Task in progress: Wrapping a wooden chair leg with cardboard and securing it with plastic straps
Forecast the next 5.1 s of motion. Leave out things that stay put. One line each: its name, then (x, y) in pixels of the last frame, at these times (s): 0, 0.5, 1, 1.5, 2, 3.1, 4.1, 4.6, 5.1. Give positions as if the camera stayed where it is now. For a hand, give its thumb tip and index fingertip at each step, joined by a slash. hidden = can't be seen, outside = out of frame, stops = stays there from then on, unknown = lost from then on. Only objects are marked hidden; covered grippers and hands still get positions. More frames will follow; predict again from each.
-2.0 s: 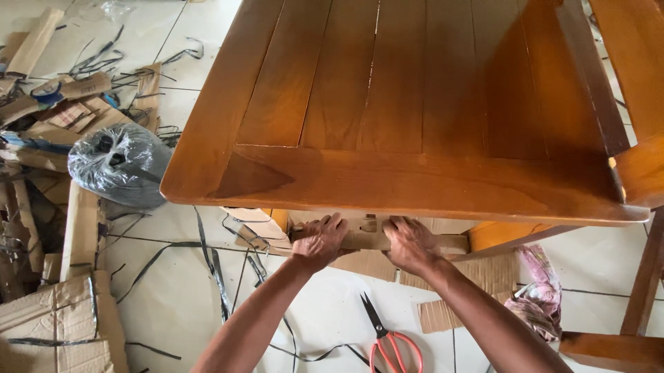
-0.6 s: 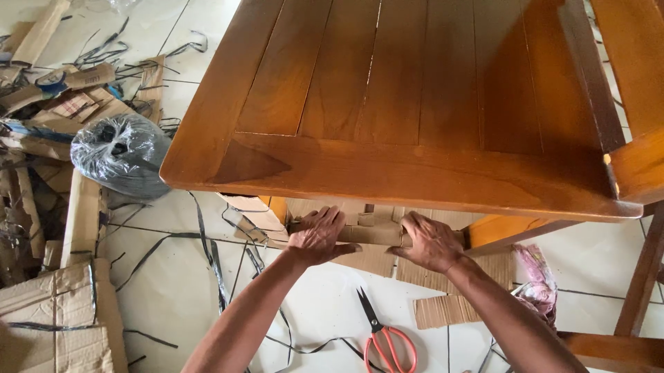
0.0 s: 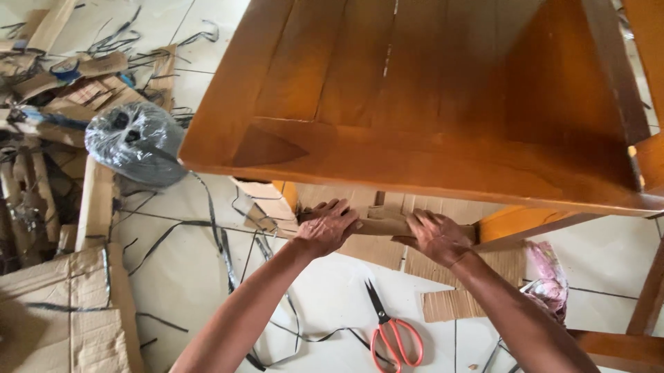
black plastic strap: (332, 333) (332, 333) (332, 333) (364, 306) (378, 245) (377, 261) (375, 254) (377, 256) (403, 288)
folded cardboard strip: (382, 225) (366, 229) (379, 227) (387, 229) stops
left hand: (359, 225)/(348, 223) (320, 255)/(318, 252) (274, 308)/(276, 308) (352, 291)/(346, 284) (332, 244)/(333, 247) (382, 313)/(385, 301) (374, 299)/(380, 298) (375, 298)/(378, 297) (337, 250)/(339, 246)
right hand: (398, 241)/(408, 219) (404, 243)/(415, 224) (409, 252)/(413, 206) (361, 293)/(350, 274) (409, 260)/(406, 268) (379, 322)/(384, 316) (385, 305)/(384, 308) (388, 301)/(387, 301) (444, 298)/(455, 299)

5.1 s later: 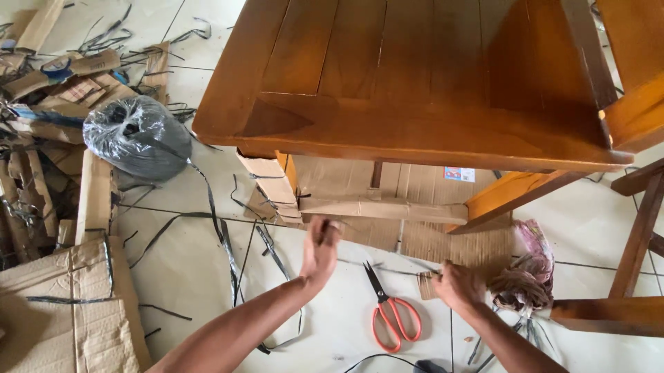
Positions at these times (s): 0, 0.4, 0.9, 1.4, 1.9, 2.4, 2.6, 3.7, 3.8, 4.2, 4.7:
black plastic strap: (399, 271) (429, 266) (406, 241) (420, 246) (430, 247) (425, 242) (425, 240) (429, 243) (435, 238) (431, 248) (434, 231)
black plastic strap: (344, 230) (338, 256) (396, 274) (412, 270) (425, 294) stops
left hand: (334, 229)/(335, 225) (321, 212)/(322, 212) (390, 268)/(391, 269) (390, 256)/(388, 262) (417, 226)/(433, 211) (420, 226)/(425, 212) (424, 227)/(429, 202) (432, 224)/(433, 207) (438, 221)/(434, 208) (436, 223)/(433, 211) (440, 219)/(434, 207)
right hand: (439, 276)/(449, 276) (462, 279)/(465, 280) (410, 248)/(399, 243) (442, 269)/(440, 246) (438, 246)/(431, 247) (437, 222)/(440, 227) (439, 220)/(443, 230) (444, 218)/(428, 231) (452, 231)/(439, 231) (442, 250)/(432, 261) (431, 229)/(432, 235)

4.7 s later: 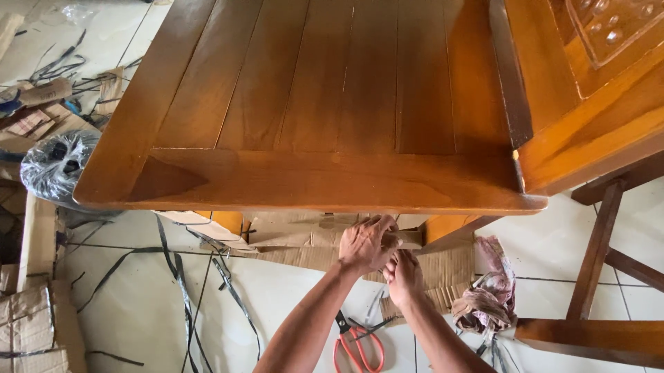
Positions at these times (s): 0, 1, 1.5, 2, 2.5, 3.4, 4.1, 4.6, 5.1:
black plastic strap: (394, 252) (394, 252) (395, 238) (397, 241) (399, 239) (397, 244) (395, 241) (397, 241) (400, 244)
left hand: (396, 242)/(390, 229) (393, 232)/(392, 230) (392, 231)/(391, 230) (391, 234)/(391, 233) (395, 232)/(395, 230) (395, 224)/(392, 218) (388, 212)/(368, 236) (394, 225)/(395, 227) (398, 234)/(397, 236)
right hand: (395, 248)/(395, 254) (395, 249)/(403, 257) (402, 229)/(397, 231) (398, 223)/(403, 222) (396, 203)/(400, 201) (380, 247)/(373, 256) (395, 263)/(389, 263) (401, 269)/(389, 265) (409, 252)/(409, 244)

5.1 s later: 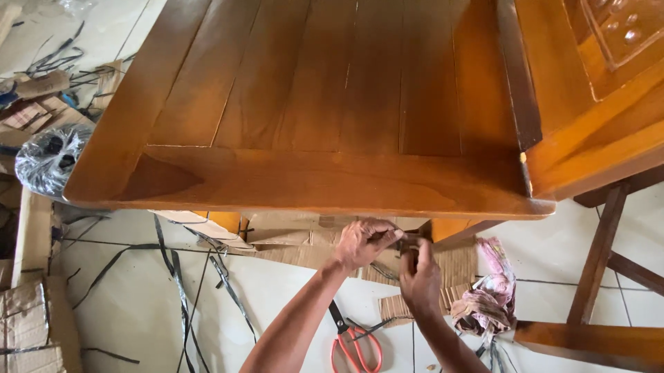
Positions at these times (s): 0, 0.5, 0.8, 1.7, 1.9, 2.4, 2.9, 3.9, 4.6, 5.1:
left hand: (399, 234)/(397, 236) (394, 238)/(404, 229) (398, 238)/(397, 235) (399, 250)/(399, 250) (401, 250)/(400, 250) (397, 248)/(399, 246) (398, 252)/(394, 246) (391, 223)/(386, 212) (395, 214)/(389, 218) (393, 227)/(392, 231)
right hand: (409, 252)/(409, 243) (406, 251)/(408, 249) (410, 256)/(412, 247) (410, 260)/(407, 249) (413, 259)/(414, 250) (399, 261)/(401, 253) (401, 266)/(395, 258) (408, 272)/(396, 260) (400, 271)/(397, 276) (400, 271)/(397, 275)

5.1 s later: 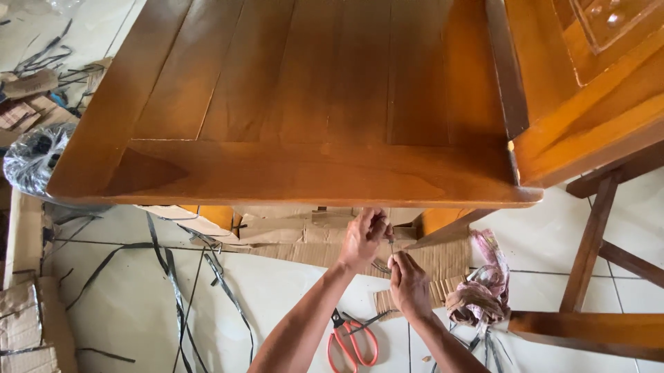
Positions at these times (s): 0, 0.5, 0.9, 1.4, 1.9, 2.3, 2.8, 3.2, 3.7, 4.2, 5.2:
left hand: (387, 218)/(386, 222) (391, 210)/(392, 215) (391, 212)/(394, 216) (395, 210)/(398, 214) (389, 213)/(392, 213) (388, 231)/(361, 202) (389, 234)/(387, 233) stops
right hand: (395, 262)/(392, 267) (399, 266)/(396, 274) (401, 270)/(394, 276) (398, 244)/(384, 252) (398, 254)/(391, 248) (398, 253)/(391, 244) (397, 259)/(396, 250) (400, 257)/(399, 239) (399, 250)/(399, 242) (399, 242)/(406, 236) (403, 252)/(405, 242)

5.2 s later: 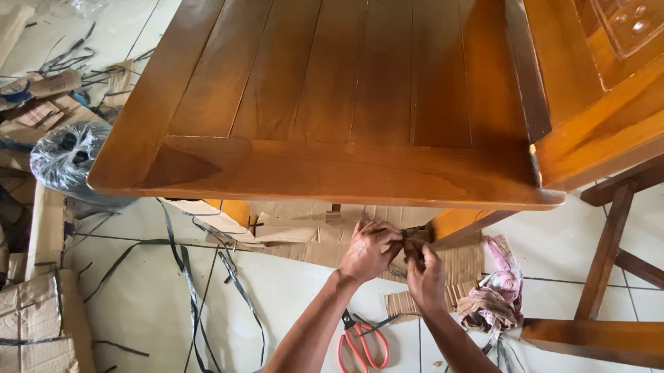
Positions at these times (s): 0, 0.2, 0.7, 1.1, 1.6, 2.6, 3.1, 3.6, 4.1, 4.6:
black plastic strap: (381, 323) (381, 323) (381, 323) (381, 323) (381, 323) (350, 273) (368, 284) (344, 290) (341, 274) (342, 276)
left hand: (401, 245)/(399, 242) (398, 243)/(396, 243) (395, 236)/(396, 237) (401, 234)/(397, 225) (397, 232)/(396, 229) (345, 272)/(352, 268) (286, 257)/(297, 257) (357, 307)/(343, 289) (320, 275)/(323, 283) (338, 272)/(330, 274)
right hand: (411, 260)/(413, 250) (412, 260)/(416, 251) (409, 257)/(408, 255) (408, 262)/(403, 255) (404, 272)/(399, 262) (358, 291)/(353, 283) (372, 280)/(364, 283) (362, 276)/(349, 271) (387, 264)/(381, 262) (354, 279)/(347, 279)

